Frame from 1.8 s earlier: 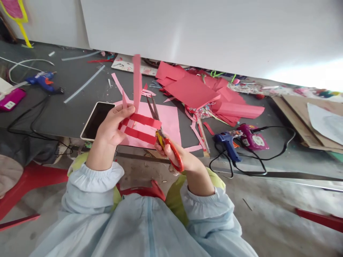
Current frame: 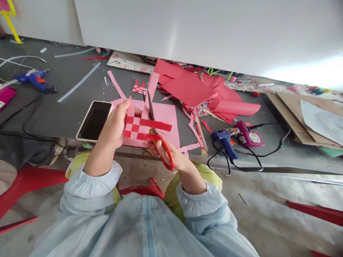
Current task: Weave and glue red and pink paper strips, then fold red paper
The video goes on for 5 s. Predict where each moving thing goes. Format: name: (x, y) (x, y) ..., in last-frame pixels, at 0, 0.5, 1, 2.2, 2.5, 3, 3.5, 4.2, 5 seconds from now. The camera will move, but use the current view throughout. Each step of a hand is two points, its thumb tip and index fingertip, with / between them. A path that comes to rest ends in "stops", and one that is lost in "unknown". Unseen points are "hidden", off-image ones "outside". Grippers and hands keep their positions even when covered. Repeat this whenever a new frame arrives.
scissors with red and yellow handles: (153, 131) (153, 132) (152, 131) (148, 127) stops
left hand: (130, 96)/(140, 114) (146, 111)/(142, 117) (148, 111)/(143, 117) (134, 112)/(132, 114) (133, 111)/(131, 114) (135, 111)/(133, 115) stops

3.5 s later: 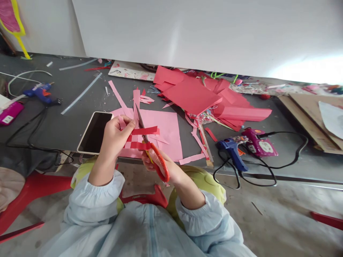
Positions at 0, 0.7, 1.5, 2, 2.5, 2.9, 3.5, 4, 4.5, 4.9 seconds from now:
scissors with red and yellow handles: (146, 140) (145, 139) (146, 140) (146, 140) (159, 130) (174, 128) (179, 130) (182, 129) (192, 124) (200, 124)
woven red and pink paper strips: (131, 138) (131, 138) (132, 139) (131, 140) (127, 136) (120, 134) (136, 143) (145, 147) (146, 138) (149, 129)
left hand: (134, 124)/(132, 127) (135, 123)/(132, 128) (136, 124)/(132, 128) (134, 124)/(131, 129) (132, 123)/(130, 126) (126, 121)/(124, 123) (147, 127)/(139, 132) (154, 131)/(147, 137) (152, 138)/(147, 136) (146, 137)/(148, 140)
right hand: (149, 149)/(147, 158) (148, 150)/(150, 158) (148, 150)/(150, 159) (147, 150)/(146, 158) (164, 132)/(159, 147) (189, 126)/(167, 140) (179, 144)/(166, 141) (165, 145)/(171, 139) (173, 140)/(179, 136) (187, 133)/(185, 137)

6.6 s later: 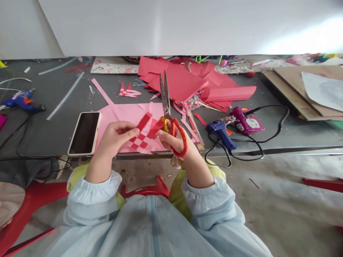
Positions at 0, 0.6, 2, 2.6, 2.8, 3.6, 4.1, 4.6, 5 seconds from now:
scissors with red and yellow handles: (168, 117) (148, 135) hidden (145, 143) stops
woven red and pink paper strips: (140, 140) (86, 127) (135, 138) stops
left hand: (142, 131)/(137, 132) (91, 109)/(89, 114) (130, 124)/(124, 131) (130, 123)/(126, 129) (129, 123)/(127, 129) stops
right hand: (156, 133)/(160, 131) (150, 152)/(142, 145) unknown

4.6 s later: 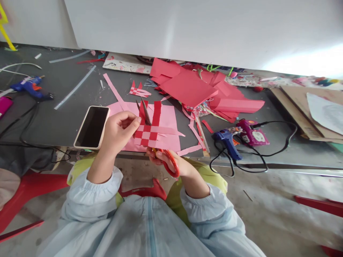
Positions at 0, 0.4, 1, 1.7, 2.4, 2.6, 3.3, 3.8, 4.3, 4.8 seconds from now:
scissors with red and yellow handles: (154, 142) (154, 142) (154, 142) (155, 143) (155, 143) (155, 143) (154, 142) (153, 141) (155, 141) (160, 130)
woven red and pink paper strips: (146, 134) (146, 135) (146, 135) (145, 135) (145, 135) (145, 136) (147, 134) (147, 133) (146, 133) (138, 127)
left hand: (140, 121)/(138, 125) (140, 121)/(138, 125) (141, 121)/(138, 127) (141, 121)/(137, 127) (142, 120)/(137, 126) (142, 120)/(137, 126) (141, 120)/(137, 126) (141, 120)/(137, 127) (141, 120)/(137, 126) (132, 113)/(131, 119)
right hand: (155, 151)/(154, 157) (155, 152)/(154, 158) (157, 153)/(154, 159) (156, 151)/(152, 158) (158, 151)/(152, 155) (158, 151)/(152, 155) (158, 149)/(153, 158) (154, 147)/(154, 158) (155, 146)/(157, 157) (163, 135)/(156, 142)

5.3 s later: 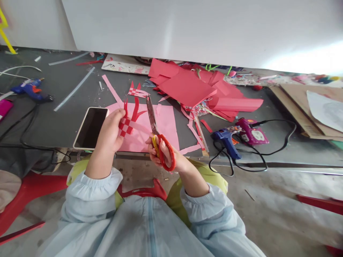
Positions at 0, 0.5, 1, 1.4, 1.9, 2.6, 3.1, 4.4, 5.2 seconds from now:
scissors with red and yellow handles: (155, 131) (153, 131) (151, 135) (148, 140) (151, 139) stops
woven red and pink paper strips: (126, 126) (125, 127) (123, 124) (124, 124) (131, 127) stops
left hand: (130, 110)/(126, 116) (133, 113)/(127, 115) (132, 115)/(120, 113) (131, 111)/(119, 113) (139, 119)/(131, 117) (139, 119)/(132, 119) (141, 120)/(133, 120) stops
right hand: (158, 141)/(148, 145) (157, 142)/(150, 147) (156, 147)/(146, 149) (153, 159)/(144, 156) (154, 158)/(144, 154) (153, 157)/(145, 154) (153, 155)/(148, 154) (152, 155)/(147, 154) (154, 153)/(147, 152)

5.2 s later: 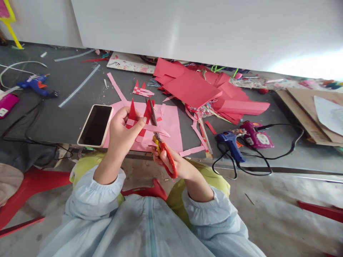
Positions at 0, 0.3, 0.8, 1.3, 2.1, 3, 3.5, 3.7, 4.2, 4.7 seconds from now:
scissors with red and yellow handles: (157, 137) (157, 137) (158, 138) (159, 138) (159, 138) (157, 137) (157, 136) (160, 132) (180, 125) (191, 123)
woven red and pink paper strips: (138, 126) (138, 126) (138, 126) (138, 127) (137, 127) (137, 126) (138, 126) (136, 125) (135, 130) (147, 124)
left hand: (145, 120)/(139, 119) (146, 121)/(140, 120) (146, 121)/(140, 121) (148, 121)/(139, 121) (148, 120)/(140, 121) (147, 120)/(139, 121) (148, 121)/(139, 121) (146, 120)/(138, 119) (143, 135)/(143, 121) (150, 132)/(158, 121)

